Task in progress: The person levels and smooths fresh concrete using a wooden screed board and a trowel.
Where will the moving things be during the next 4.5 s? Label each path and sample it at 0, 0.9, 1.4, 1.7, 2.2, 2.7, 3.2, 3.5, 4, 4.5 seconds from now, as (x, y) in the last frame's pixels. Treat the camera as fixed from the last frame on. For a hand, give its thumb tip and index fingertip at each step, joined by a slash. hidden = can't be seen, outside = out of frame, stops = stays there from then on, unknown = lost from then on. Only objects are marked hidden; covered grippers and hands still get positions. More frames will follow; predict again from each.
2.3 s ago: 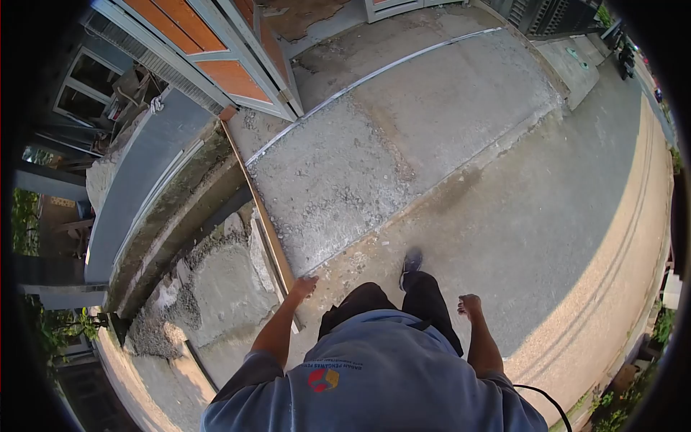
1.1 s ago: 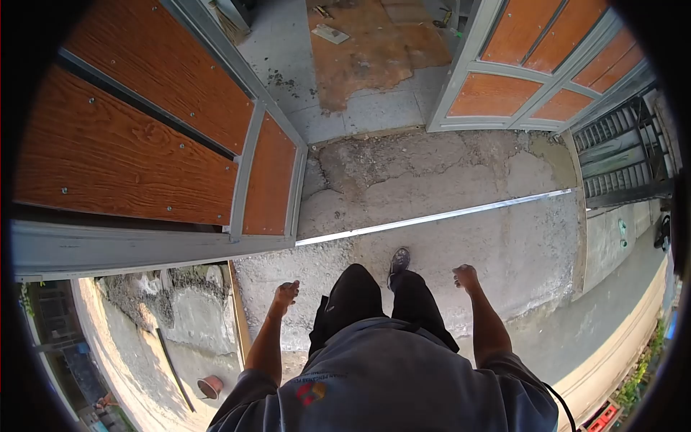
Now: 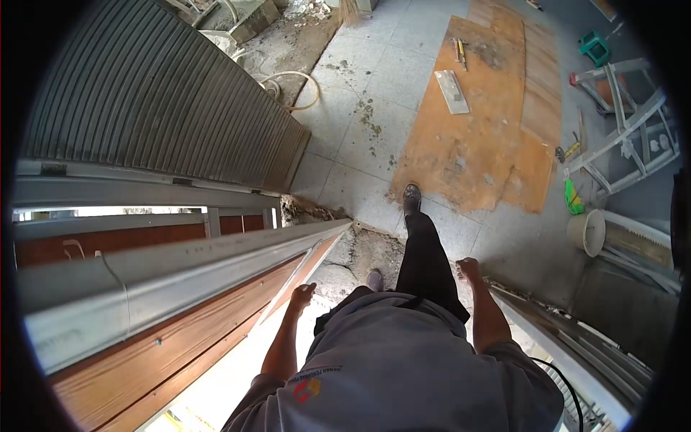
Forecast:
pointed steel trowel with pale handle: hidden hidden (231, 59) (231, 59) (231, 59) (231, 59) (228, 62) (228, 63) (235, 27) (250, 21)
left hand: (316, 284)/(314, 290) (344, 166)/(348, 183) (286, 50)/(289, 60) (311, 64)/(319, 71) (291, 47)/(301, 51) (297, 15)/(305, 13) outside outside outside outside
right hand: (456, 261)/(458, 264) (437, 69)/(440, 70) (421, 38)/(424, 40) (372, 2)/(373, 3) (294, 1)/outside (240, 38)/(244, 38) (233, 54)/(233, 55) (232, 57)/(233, 55) (237, 22)/(237, 21) (254, 12)/(254, 13)

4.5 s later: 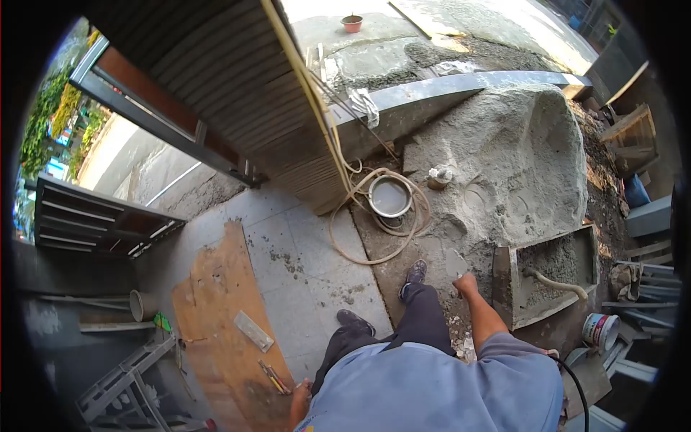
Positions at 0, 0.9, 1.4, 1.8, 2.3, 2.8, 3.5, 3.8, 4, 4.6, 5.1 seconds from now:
pointed steel trowel with pale handle: (457, 269) (291, 233) (203, 197) (183, 177) (190, 147) (195, 127) (213, 73) (223, 72) (227, 67) (263, 37) (284, 20)
left hand: (307, 376)/(312, 382) (236, 355)/(245, 357) (198, 323)/(206, 326) (130, 252)/(134, 256) (145, 203)/(149, 209) (145, 144)/(147, 149) (162, 118)/(162, 123) (174, 100)/(174, 105) (186, 79)/(186, 83) (216, 49)/(215, 52) (250, 20)/(249, 23)
right hand: (457, 284)/(461, 284) (293, 243)/(299, 243) (200, 204)/(205, 203) (180, 183)/(183, 183) (184, 153)/(186, 155) (186, 132)/(191, 134) (206, 76)/(208, 78) (216, 74)/(217, 76) (220, 69)/(220, 71) (256, 38)/(256, 40) (277, 21)/(277, 23)

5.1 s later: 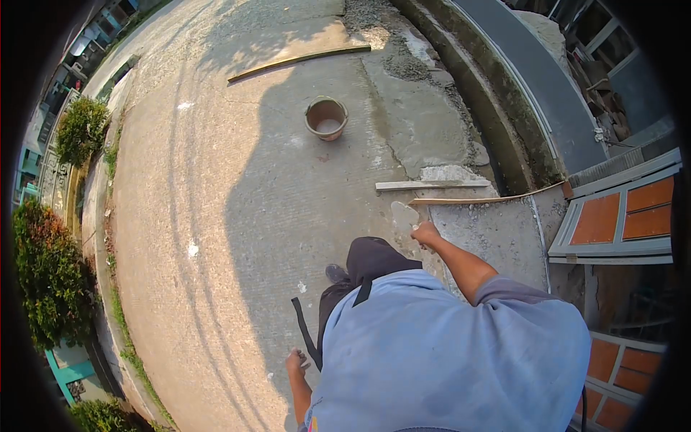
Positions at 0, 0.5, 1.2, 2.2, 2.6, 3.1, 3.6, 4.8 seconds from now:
pointed steel trowel with pale handle: (408, 218) (348, 165) (308, 84) (344, 17) (351, 13) (364, 9) (398, 31) (414, 45)
left hand: (294, 347)/(300, 350) (206, 244)/(209, 249) (194, 163)/(196, 170) (240, 38)/(239, 43) (262, 12)/(260, 16) outside outside (362, 5)/(363, 5)
right hand: (413, 236)/(419, 238) (346, 182)/(351, 185) (302, 93)/(305, 97) (337, 19)/(336, 23) (341, 14)/(341, 17) (354, 8)/(352, 10) (389, 29)/(389, 33) (407, 43)/(408, 47)

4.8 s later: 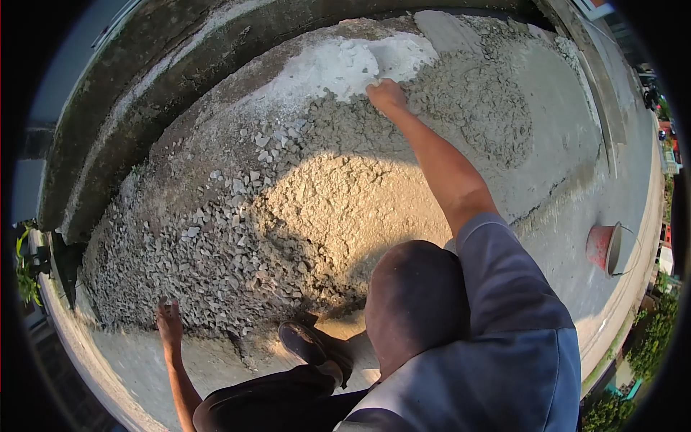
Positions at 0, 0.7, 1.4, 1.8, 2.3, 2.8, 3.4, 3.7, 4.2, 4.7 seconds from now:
pointed steel trowel with pale handle: (381, 65) (426, 42) (382, 73) (295, 101) (214, 165) (371, 43) (240, 137) (271, 136) (296, 114) (381, 74)
left hand: (173, 302)/(164, 296) (176, 328)/(169, 327) (183, 315)/(176, 313) (188, 314)/(181, 312) (186, 311)/(181, 311) (188, 324)/(186, 325) (187, 317)/(185, 316) (191, 310)/(190, 310) (193, 299)/(193, 299) (193, 301)/(191, 301)
right hand: (370, 88)/(381, 88) (420, 58)/(427, 60) (379, 96)/(387, 96) (303, 121)/(313, 118) (236, 179)/(241, 174) (366, 60)/(378, 62) (257, 160)/(266, 153) (275, 167)/(287, 158) (297, 142)/(305, 140) (392, 96)/(400, 91)

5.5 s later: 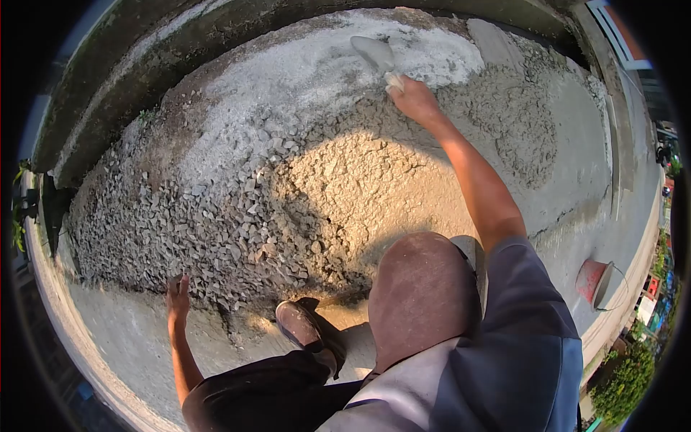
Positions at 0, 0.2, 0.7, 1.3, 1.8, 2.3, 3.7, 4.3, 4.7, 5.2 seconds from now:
pointed steel trowel with pale handle: (379, 59) (439, 66) (239, 152) (282, 97) (314, 56) (440, 60) (541, 135) (561, 187) (540, 160) (562, 155)
left hand: (186, 276)/(183, 276) (187, 272)/(183, 271) (186, 279)/(181, 279) (189, 270)/(184, 269) (190, 261)/(187, 262) (191, 256)/(187, 258) (173, 223)/(162, 220) (199, 208)/(183, 203) (229, 193)/(214, 188) (202, 215)/(187, 212)
right hand: (393, 89)/(400, 82) (434, 91)/(440, 86) (269, 167)/(265, 157) (298, 116)/(305, 108) (323, 75)/(330, 78) (428, 67)/(429, 78) (529, 141)/(530, 149) (549, 190)/(549, 196) (522, 166)/(524, 171) (556, 163)/(552, 168)

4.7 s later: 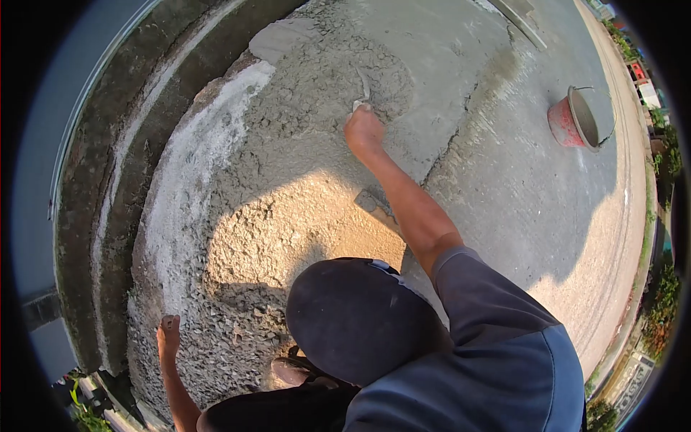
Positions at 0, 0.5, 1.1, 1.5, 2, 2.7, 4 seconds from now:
pointed steel trowel with pale handle: (362, 91) (389, 58) (326, 73) (351, 71) (290, 128) (280, 107) (252, 179)
left hand: (176, 316)/(172, 317) (177, 335)/(173, 338) (184, 352)/(182, 358) (180, 345)/(177, 351) (176, 332)/(173, 334) (180, 340)/(177, 343) (176, 336)/(174, 341)
right hand: (349, 116)/(360, 115) (389, 71)/(395, 79) (325, 77)/(335, 88) (362, 82)/(369, 93) (295, 140)/(311, 148) (282, 120)/(295, 119) (261, 189)/(277, 193)

